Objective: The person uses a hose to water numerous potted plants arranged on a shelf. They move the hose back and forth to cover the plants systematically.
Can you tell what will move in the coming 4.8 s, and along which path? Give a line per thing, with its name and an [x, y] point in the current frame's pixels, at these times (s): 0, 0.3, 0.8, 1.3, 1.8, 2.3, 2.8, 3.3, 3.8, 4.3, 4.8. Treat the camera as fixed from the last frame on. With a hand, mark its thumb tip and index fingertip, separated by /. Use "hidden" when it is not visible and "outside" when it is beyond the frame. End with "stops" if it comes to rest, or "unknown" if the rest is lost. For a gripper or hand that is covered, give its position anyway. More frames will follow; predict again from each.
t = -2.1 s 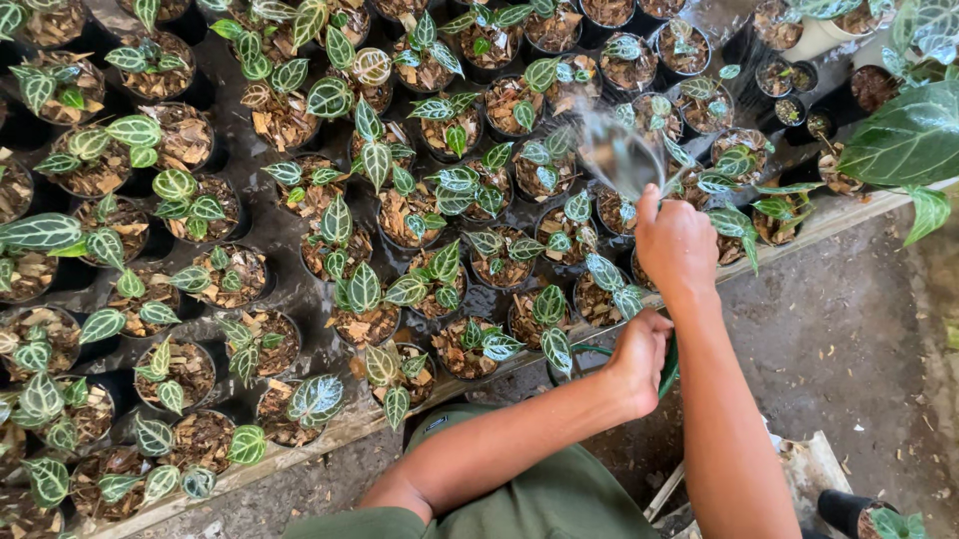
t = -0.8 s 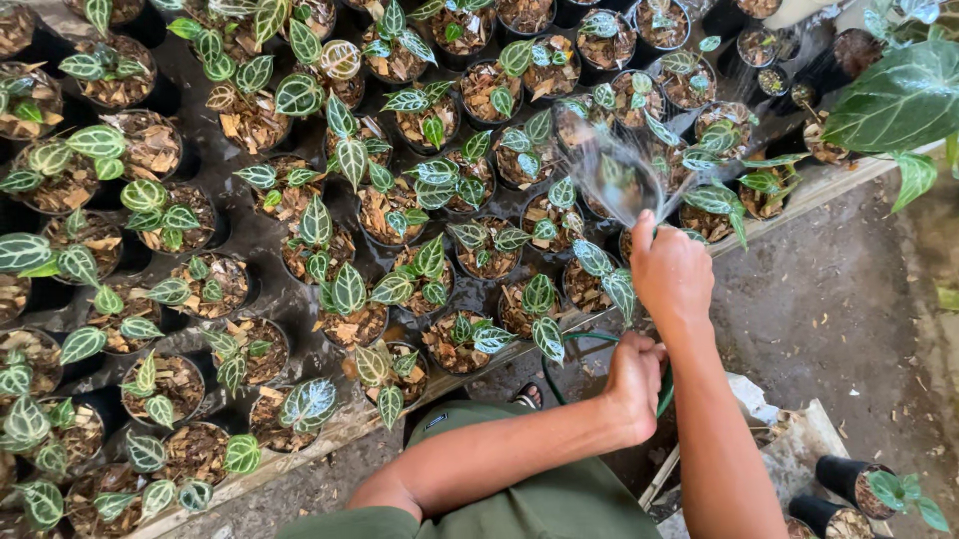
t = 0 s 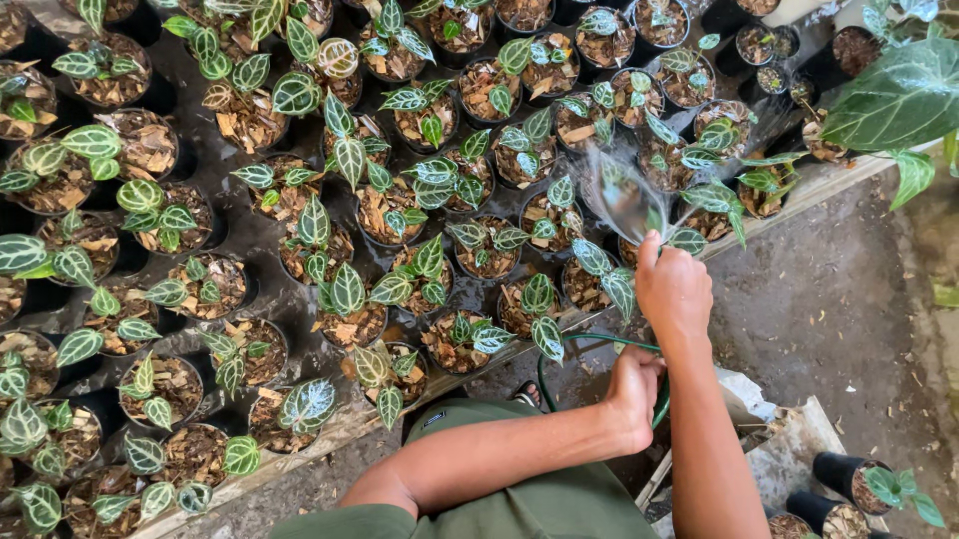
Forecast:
green garden hose: [662, 409] [663, 403] [666, 393] [657, 408] [670, 447] [706, 468] [721, 476] [696, 454] [660, 464] [655, 447] [668, 447]
left hand: [654, 357]/[668, 367] [653, 353]/[671, 363] [656, 346]/[679, 353] [639, 359]/[659, 370] [662, 399]/[677, 407] [674, 390]/[691, 398] [695, 402]/[730, 403] [684, 409]/[694, 413] [654, 413]/[663, 422] [645, 403]/[667, 406] [661, 413]/[672, 422]
right hand: [652, 235]/[654, 266] [658, 227]/[662, 262] [660, 216]/[664, 248] [645, 238]/[645, 268] [670, 279]/[665, 307] [682, 299]/[682, 330] [689, 298]/[685, 326] [693, 292]/[687, 312] [654, 301]/[651, 325] [650, 283]/[648, 309] [676, 295]/[672, 322]

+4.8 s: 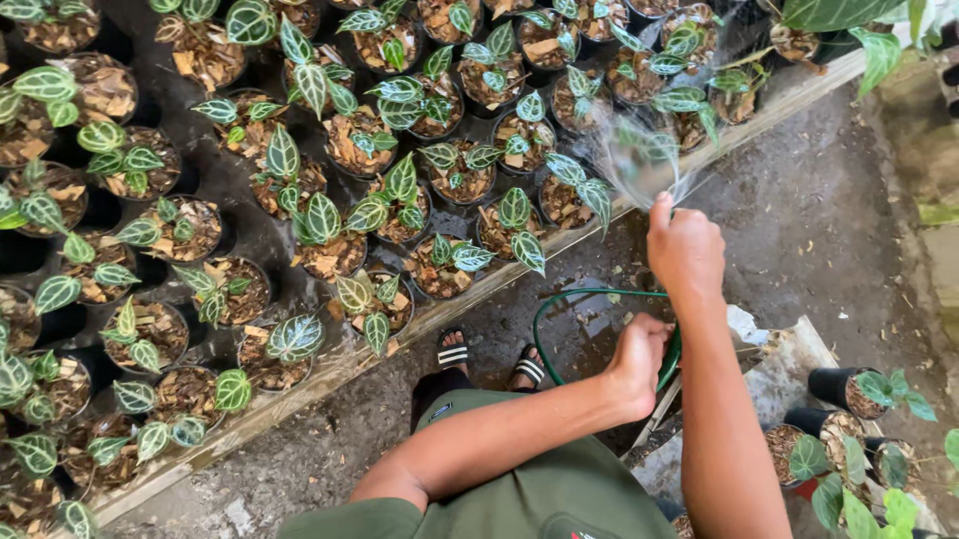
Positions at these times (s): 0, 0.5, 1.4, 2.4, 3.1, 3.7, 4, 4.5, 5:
green garden hose: [671, 356] [669, 366] [669, 406] [682, 391] [717, 362] [744, 265] [737, 267] [718, 334] [713, 338]
left hand: [662, 327]/[675, 335] [661, 323]/[678, 328] [664, 373]/[662, 384] [681, 359]/[697, 375] [701, 320]/[714, 328] [724, 216]/[751, 214] [716, 228]/[741, 228] [698, 300]/[719, 303] [689, 305]/[708, 307]
right hand: [663, 198]/[665, 231] [656, 200]/[656, 230] [670, 251]/[668, 284] [692, 242]/[687, 274] [686, 206]/[691, 240] [681, 112]/[688, 133] [681, 120]/[685, 142] [689, 199]/[685, 228] [678, 205]/[672, 230]

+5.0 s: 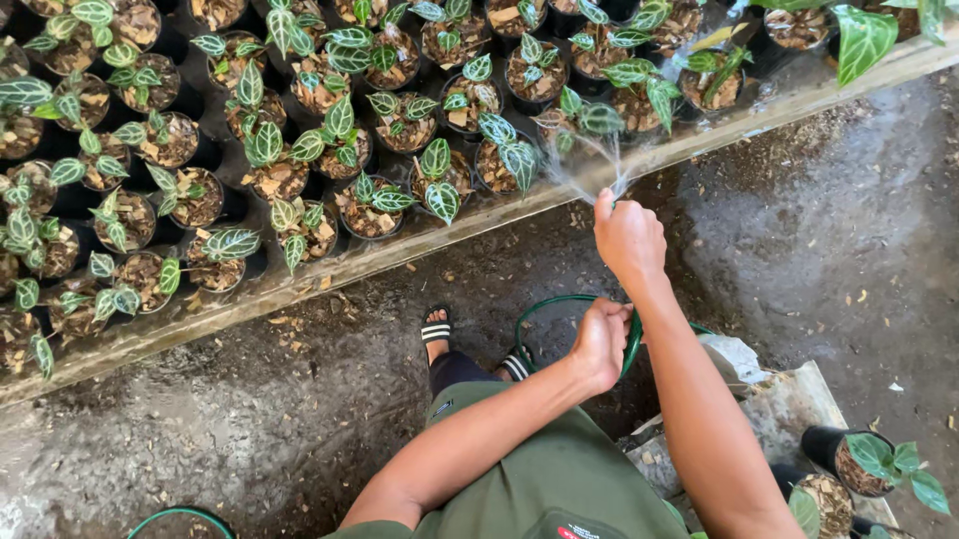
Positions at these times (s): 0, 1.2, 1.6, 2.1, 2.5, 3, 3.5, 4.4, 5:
green garden hose: [632, 341] [617, 330] [616, 331] [616, 331] [640, 345] [639, 340] [616, 337] [592, 337] [601, 335]
left hand: [622, 306]/[643, 312] [608, 300]/[637, 307] [606, 301]/[631, 309] [607, 306]/[631, 314] [637, 322]/[658, 336] [636, 310]/[659, 325] [616, 308]/[636, 318] [595, 317]/[609, 335] [604, 315]/[617, 331]
right hand: [606, 192]/[611, 223] [602, 185]/[608, 216] [603, 185]/[611, 216] [603, 193]/[610, 223] [647, 203]/[648, 235] [651, 192]/[653, 225] [636, 188]/[639, 224] [644, 207]/[639, 245] [654, 205]/[649, 243]

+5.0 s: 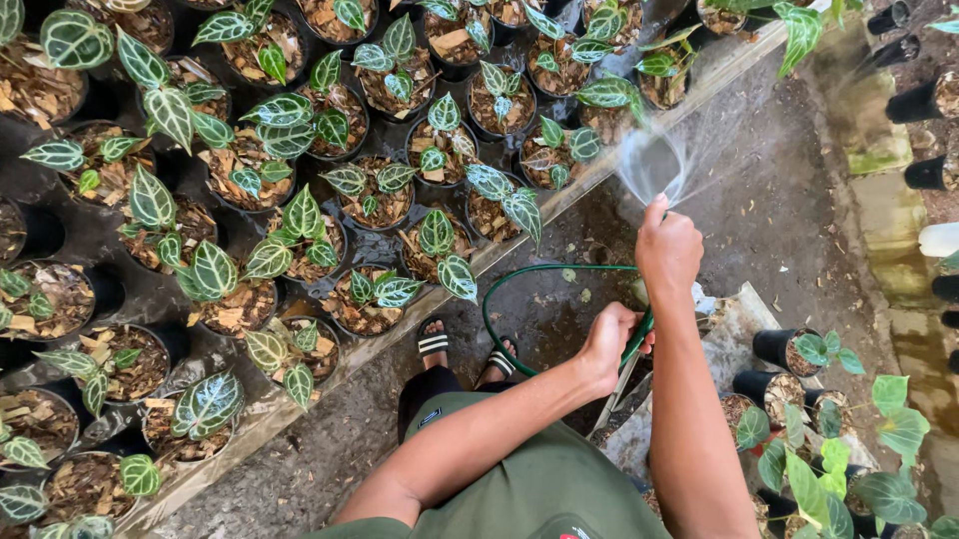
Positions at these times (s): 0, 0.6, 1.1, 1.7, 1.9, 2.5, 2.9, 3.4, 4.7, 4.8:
green garden hose: [638, 337] [641, 329] [643, 330] [712, 315] [735, 275] [749, 168] [767, 154] [777, 156] [774, 184] [771, 183]
left hand: [631, 315]/[650, 327] [634, 307]/[651, 323] [631, 307]/[652, 317] [693, 277]/[708, 274] [716, 228]/[735, 221] [728, 149]/[753, 146] [748, 142]/[778, 139] [758, 141]/[790, 136] [760, 168]/[784, 150] [761, 164]/[790, 151]
right hand: [660, 196]/[653, 231] [652, 187]/[645, 223] [649, 191]/[640, 221] [658, 166]/[662, 195] [656, 114]/[668, 140] [656, 37]/[676, 47] [676, 28]/[697, 43] [686, 24]/[710, 36] [676, 27]/[697, 55] [672, 23]/[693, 51]

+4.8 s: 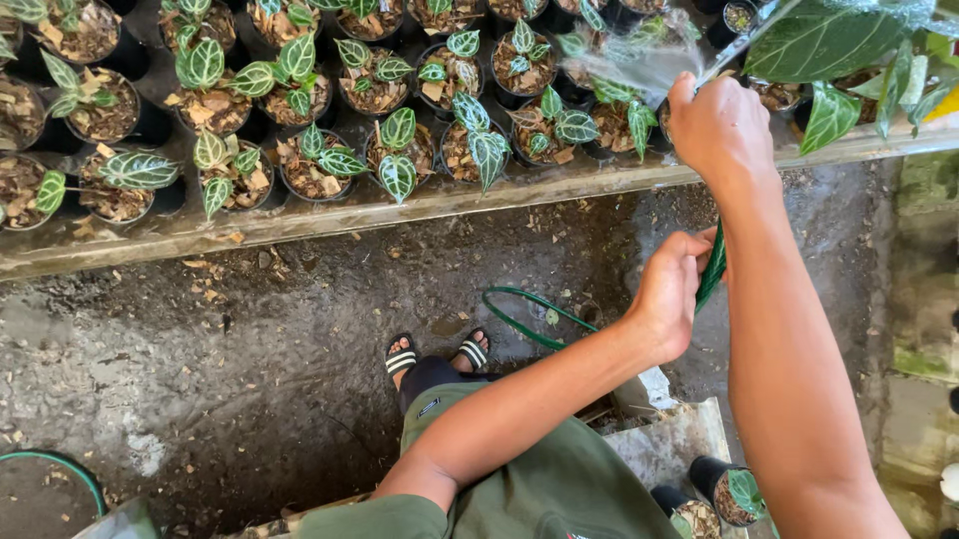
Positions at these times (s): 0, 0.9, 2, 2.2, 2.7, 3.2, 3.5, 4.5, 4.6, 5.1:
green garden hose: [713, 269] [718, 266] [729, 287] [723, 282] [716, 273] [713, 273] [716, 281] [711, 271] [710, 268] [698, 242]
left hand: [707, 241]/[740, 243] [709, 236]/[737, 242] [722, 259]/[746, 270] [716, 253]/[750, 257] [705, 243]/[736, 241] [704, 244]/[736, 247] [709, 252]/[742, 258] [700, 242]/[733, 242] [699, 243]/[732, 244] [691, 215]/[723, 218]
right hand: [685, 77]/[702, 120] [696, 78]/[715, 115] [705, 106]/[724, 146] [705, 94]/[723, 135] [695, 78]/[709, 122] [694, 84]/[710, 125] [699, 99]/[716, 138] [688, 87]/[704, 127] [689, 83]/[706, 124] [681, 52]/[701, 91]

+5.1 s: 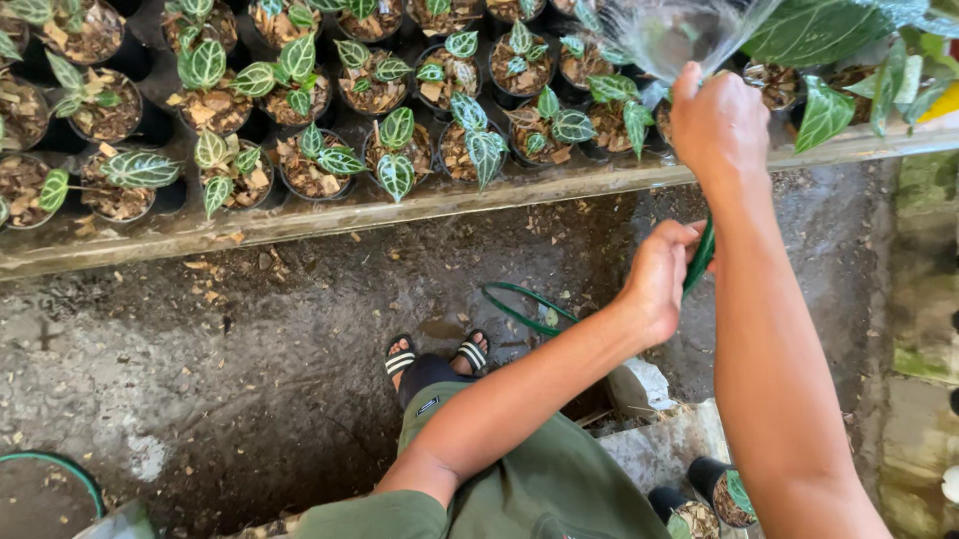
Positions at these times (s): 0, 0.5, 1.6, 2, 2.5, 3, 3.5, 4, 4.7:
green garden hose: [701, 258] [694, 241] [687, 222] [693, 231] [694, 245] [699, 249] [691, 258] [695, 250] [695, 216]
left hand: [695, 231]/[726, 235] [685, 213]/[718, 212] [676, 191]/[704, 192] [684, 205]/[713, 208] [687, 219]/[713, 225] [690, 227]/[717, 231] [683, 232]/[712, 232] [685, 225]/[713, 224] [688, 190]/[707, 197]
right hand: [692, 66]/[710, 106] [673, 46]/[693, 90] [660, 28]/[679, 75] [680, 41]/[697, 85] [681, 62]/[695, 106] [688, 74]/[701, 115] [670, 80]/[683, 124] [674, 58]/[695, 102] [677, 24]/[697, 71]

